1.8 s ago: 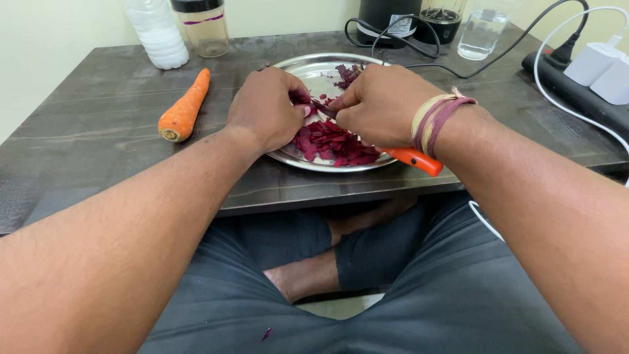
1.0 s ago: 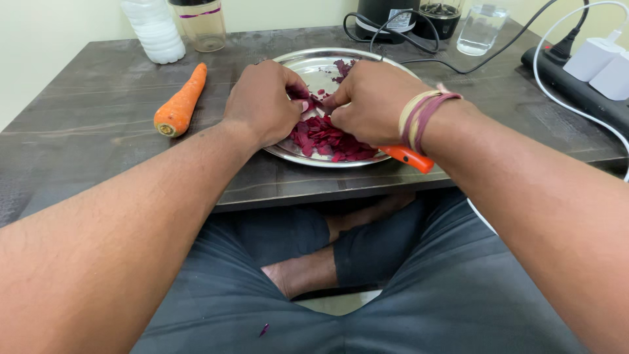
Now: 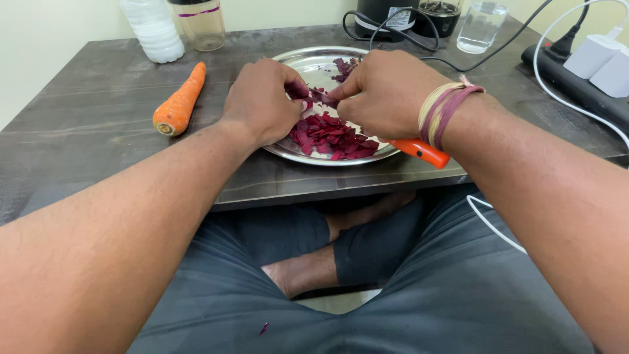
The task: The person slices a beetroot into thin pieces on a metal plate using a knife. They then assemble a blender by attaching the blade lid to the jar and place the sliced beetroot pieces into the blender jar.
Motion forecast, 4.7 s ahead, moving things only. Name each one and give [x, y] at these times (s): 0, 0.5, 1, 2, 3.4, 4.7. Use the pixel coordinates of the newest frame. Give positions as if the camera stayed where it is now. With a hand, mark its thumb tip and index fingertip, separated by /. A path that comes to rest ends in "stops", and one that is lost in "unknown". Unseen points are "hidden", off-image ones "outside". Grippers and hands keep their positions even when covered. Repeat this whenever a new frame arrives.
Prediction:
orange-handled knife: [390, 140] [385, 144] [375, 144] [380, 143] [396, 136] [374, 143]
right hand: [346, 109]/[332, 100] [342, 111]/[335, 109] [339, 120]/[326, 114] [338, 112]/[335, 117] [350, 122]/[344, 116] [337, 116]/[326, 110]

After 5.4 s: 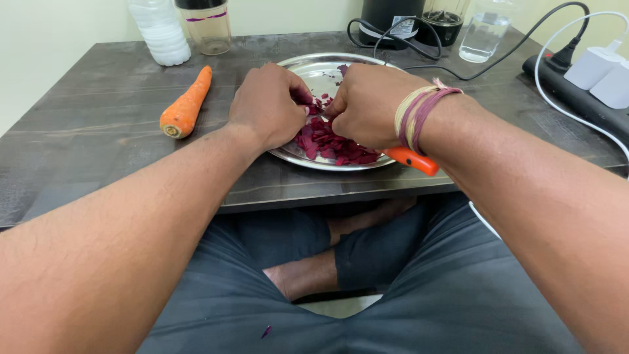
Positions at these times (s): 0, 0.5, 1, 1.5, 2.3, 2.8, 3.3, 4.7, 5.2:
orange-handled knife: [383, 148] [402, 148] [399, 139] [389, 147] [397, 154] [393, 145] [387, 150] [396, 142] [382, 151]
right hand: [347, 123]/[326, 122] [355, 132]/[350, 126] [356, 109]/[344, 105] [349, 115]/[337, 113] [352, 129]/[339, 120] [353, 109]/[336, 103] [351, 115]/[335, 112] [362, 111]/[344, 106] [346, 117]/[328, 113]

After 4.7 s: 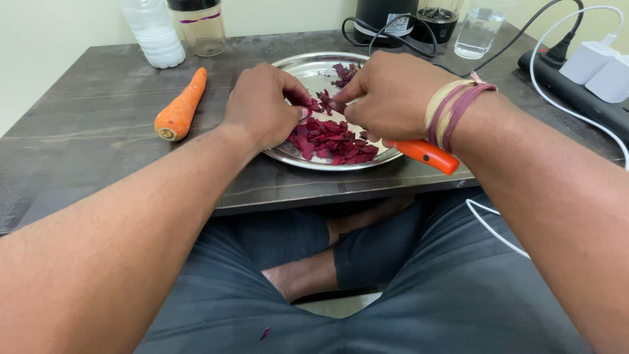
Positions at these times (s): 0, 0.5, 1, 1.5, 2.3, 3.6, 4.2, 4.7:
orange-handled knife: [393, 142] [379, 150] [388, 150] [384, 147] [388, 149] [392, 119] [393, 123] [393, 107]
left hand: [304, 111]/[308, 103] [304, 113]/[306, 102] [302, 111]/[305, 101] [299, 111]/[304, 101] [302, 112]/[307, 102] [377, 150]/[362, 121] [363, 130]/[348, 122] [319, 106]/[319, 90]
right hand: [358, 111]/[340, 106] [342, 117]/[324, 113] [339, 127]/[332, 120] [344, 114]/[330, 111] [346, 126]/[333, 120] [382, 132]/[376, 108] [376, 135]/[378, 110] [391, 115]/[395, 103]

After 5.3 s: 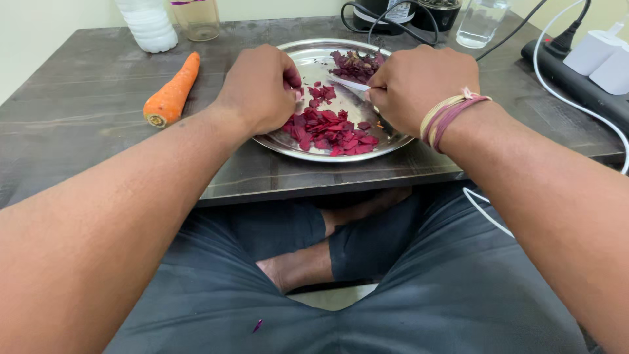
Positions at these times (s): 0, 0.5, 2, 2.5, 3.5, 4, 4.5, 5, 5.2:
orange-handled knife: [366, 91] [349, 106] [358, 80] [367, 115] [370, 130] [378, 133] [378, 127] [374, 130] [373, 131]
small beetroot chunk: [294, 88] [272, 80] [291, 86] [307, 97] stops
left hand: [297, 93]/[295, 89] [277, 87]/[280, 78] [294, 91]/[295, 81] [303, 98]/[306, 90] [306, 98]/[309, 90] [301, 97]/[306, 91] [301, 97]/[308, 93] [307, 97]/[310, 91] [306, 98]/[309, 91]
right hand: [376, 92]/[371, 91] [361, 112]/[357, 108] [374, 84]/[368, 82] [340, 93]/[338, 105] [339, 112]/[330, 104] [345, 118]/[341, 118] [347, 108]/[343, 111] [341, 111]/[332, 103] [344, 111]/[335, 104]

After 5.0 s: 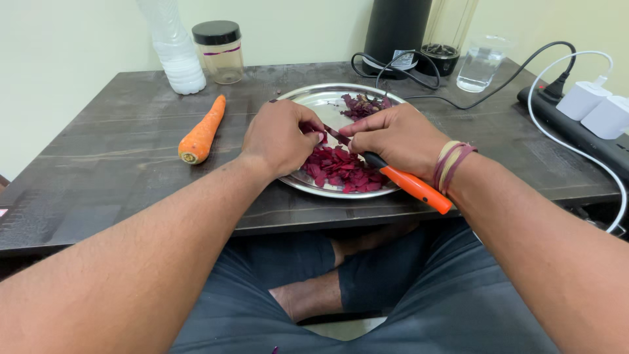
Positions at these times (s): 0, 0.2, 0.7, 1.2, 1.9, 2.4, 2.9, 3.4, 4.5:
right hand: [351, 148]/[341, 141] [353, 148]/[344, 141] [352, 154]/[345, 152] [358, 145]/[355, 150] [346, 151]/[339, 142] [352, 156]/[347, 151] [354, 149]/[351, 153] [349, 147]/[341, 141] [355, 151]/[354, 156]

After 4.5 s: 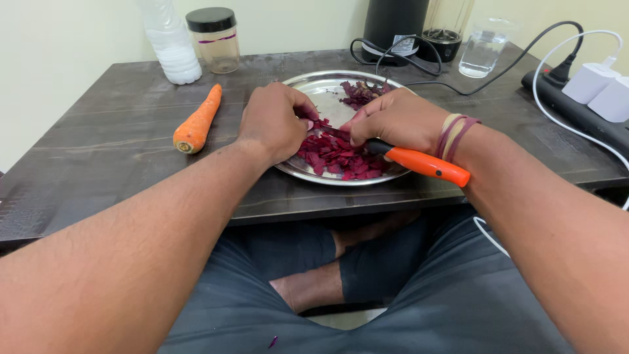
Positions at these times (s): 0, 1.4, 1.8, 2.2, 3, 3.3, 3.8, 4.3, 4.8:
small beetroot chunk: [311, 122] [301, 111] [310, 119] [311, 121] [313, 121] [313, 123] [310, 120] stops
right hand: [351, 139]/[350, 144] [354, 127]/[348, 126] [353, 134]/[353, 134] [353, 131]/[350, 132] [350, 135]/[347, 136] stops

